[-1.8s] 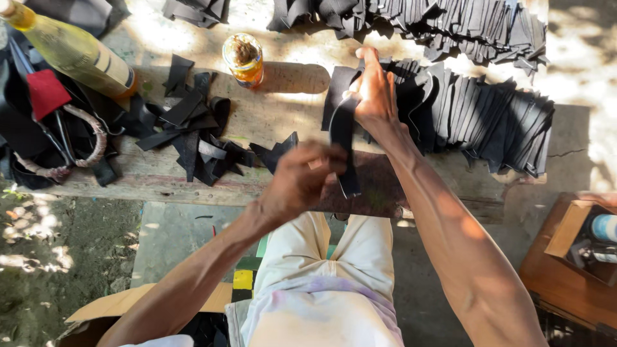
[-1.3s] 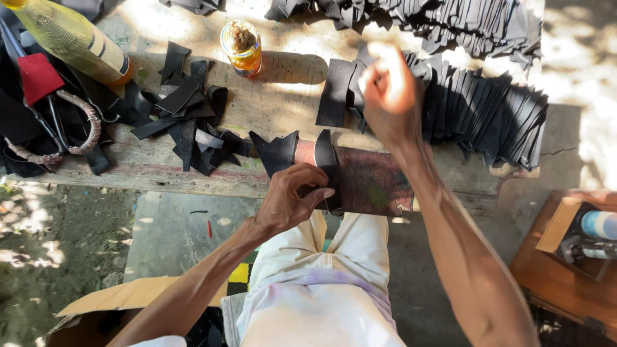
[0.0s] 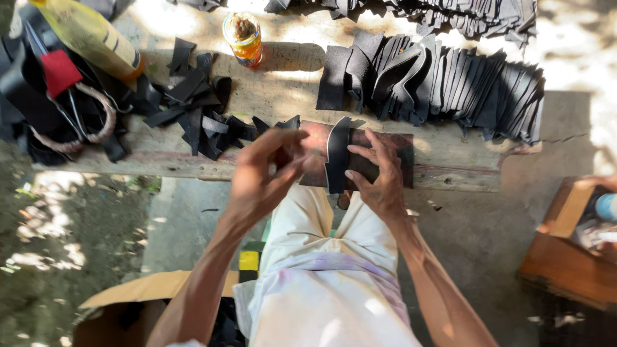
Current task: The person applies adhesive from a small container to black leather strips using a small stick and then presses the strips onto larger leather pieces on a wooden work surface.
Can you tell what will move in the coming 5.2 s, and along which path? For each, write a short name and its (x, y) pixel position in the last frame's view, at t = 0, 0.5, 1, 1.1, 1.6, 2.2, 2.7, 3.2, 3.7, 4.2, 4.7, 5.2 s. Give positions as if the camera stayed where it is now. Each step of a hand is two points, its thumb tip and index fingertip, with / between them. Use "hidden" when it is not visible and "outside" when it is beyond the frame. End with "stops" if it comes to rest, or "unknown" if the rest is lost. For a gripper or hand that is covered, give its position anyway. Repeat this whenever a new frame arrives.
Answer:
narrow curved black leather strip with pale edge: (338, 156) (338, 156) (338, 156) (338, 156) (338, 156) (338, 156) (338, 156) (338, 156) (325, 151) (369, 169) (361, 168) (361, 168)
rectangular black leather piece: (334, 78) (334, 78) (334, 78) (334, 78) (334, 78) (330, 79) (327, 74) (276, 41) (269, 123) (337, 157) (336, 166) (341, 167)
left hand: (311, 168)/(308, 141) (306, 265)/(309, 228) (307, 280)/(309, 244) (306, 280)/(308, 245) (313, 243)/(315, 214) (338, 88)/(314, 79) (327, 87)/(304, 63) (280, 43)/(262, 30) (262, 132)/(261, 113) (321, 159)/(321, 138) (332, 181)/(326, 154) (336, 185)/(336, 139)
right hand: (347, 173)/(368, 129) (353, 177)/(377, 132) (354, 177)/(375, 135) (356, 176)/(376, 135) (357, 176)/(377, 133) (367, 89)/(374, 52) (346, 104)/(349, 53) (345, 109)/(345, 63) (318, 164)/(345, 121) (370, 172)/(397, 141) (372, 187)/(391, 149) (387, 190)/(406, 159)

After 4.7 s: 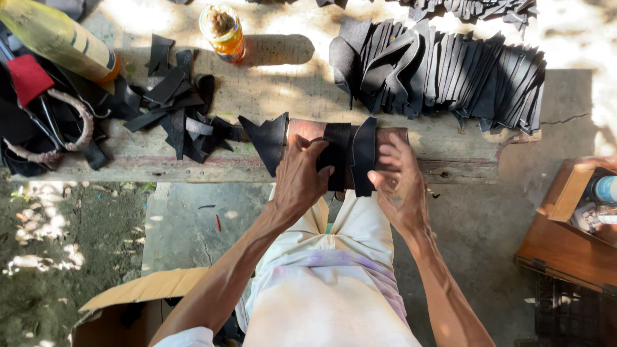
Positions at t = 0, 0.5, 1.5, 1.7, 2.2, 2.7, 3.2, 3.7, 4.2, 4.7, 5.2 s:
rectangular black leather piece: (335, 155) (342, 157) (252, 119) (274, 141) (320, 158) (323, 155) (321, 157) (318, 154) (322, 153) (319, 160) (325, 159)
left hand: (331, 171)/(325, 143) (335, 175)/(335, 127) (235, 119)/(236, 89) (257, 137)/(263, 109) (314, 155)/(315, 126) (317, 156)/(317, 125) (254, 147)/(250, 131) (311, 192)/(321, 177) (314, 194)/(321, 180) (308, 180)/(317, 126) (307, 180)/(318, 132)
right hand: (374, 176)/(394, 137) (389, 180)/(410, 147) (384, 169)/(430, 136) (363, 169)/(419, 130) (368, 169)/(424, 127) (356, 165)/(376, 126) (325, 182)/(339, 119) (329, 179)/(341, 119) (332, 175)/(339, 122) (324, 191)/(335, 119) (327, 187)/(337, 120)

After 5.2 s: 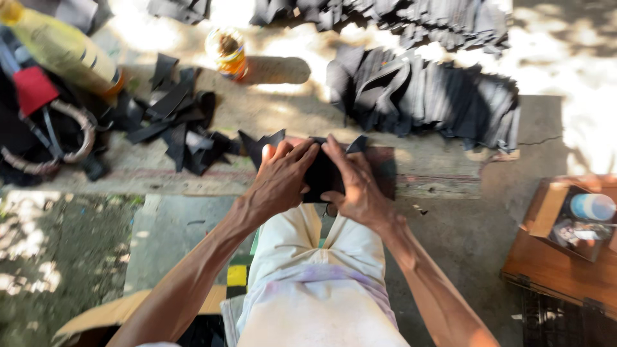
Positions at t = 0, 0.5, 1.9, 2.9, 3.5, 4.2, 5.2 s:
long black leather piece with rounded tip: (339, 85) (339, 85) (339, 85) (335, 74) (329, 32) (359, 122) (391, 174)
left hand: (303, 192)/(314, 145) (300, 174)/(312, 145) (315, 167)/(329, 168) (332, 88)/(334, 71) (323, 53)/(315, 31) (350, 132)/(350, 114) (329, 166)/(324, 142)
right hand: (323, 199)/(333, 134) (381, 184)/(383, 167) (402, 108)/(407, 90) (366, 89)/(375, 46) (359, 96)/(355, 51) (381, 118)/(357, 108) (391, 181)/(410, 178)

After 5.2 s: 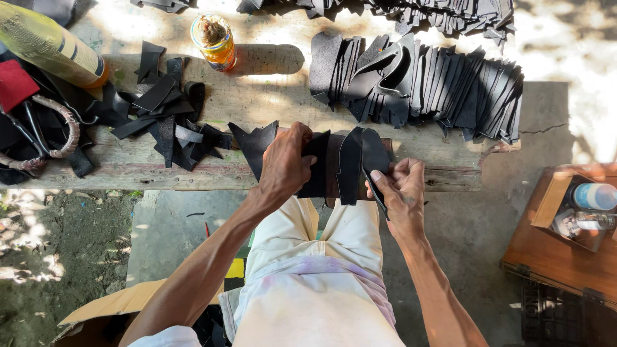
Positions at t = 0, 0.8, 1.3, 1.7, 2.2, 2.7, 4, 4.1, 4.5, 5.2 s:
rectangular black leather piece: (315, 164) (304, 163) (306, 164) (307, 162) (305, 167) (302, 165) (281, 150) (281, 149) (282, 150) (285, 146)
long black leather piece with rounded tip: (376, 166) (365, 161) (351, 156) (347, 160) (344, 164) (338, 165) (343, 125) (344, 124) stops
left hand: (315, 158)/(309, 134) (309, 183)/(306, 162) (320, 184)/(322, 143) (323, 185)/(320, 129) (324, 191)/(316, 134) (319, 192)/(308, 133) (322, 179)/(297, 102) (322, 180)/(296, 101) (322, 183)/(294, 99) (324, 175)/(297, 92)
right hand: (376, 173)/(394, 170) (352, 194)/(362, 159) (340, 190)/(350, 145) (337, 192)/(352, 142) (338, 196)/(350, 144) (333, 196)/(341, 146) (334, 174)/(351, 105) (334, 174)/(350, 105) (335, 173)/(353, 105) (336, 169)/(350, 107)

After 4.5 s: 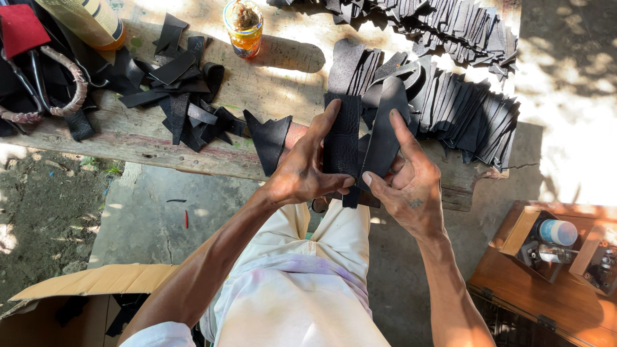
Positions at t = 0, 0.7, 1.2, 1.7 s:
rectangular black leather piece: (342, 140) (344, 136) (354, 96) (344, 94)
long black leather piece with rounded tip: (386, 130) (388, 127) (400, 101) (385, 96)
left hand: (350, 183)/(336, 99) (353, 176)/(341, 94) (370, 144)/(365, 69) (363, 140)/(346, 52)
right hand: (366, 175)/(394, 114) (368, 171)/(393, 115) (384, 150)/(398, 109) (373, 148)/(390, 102)

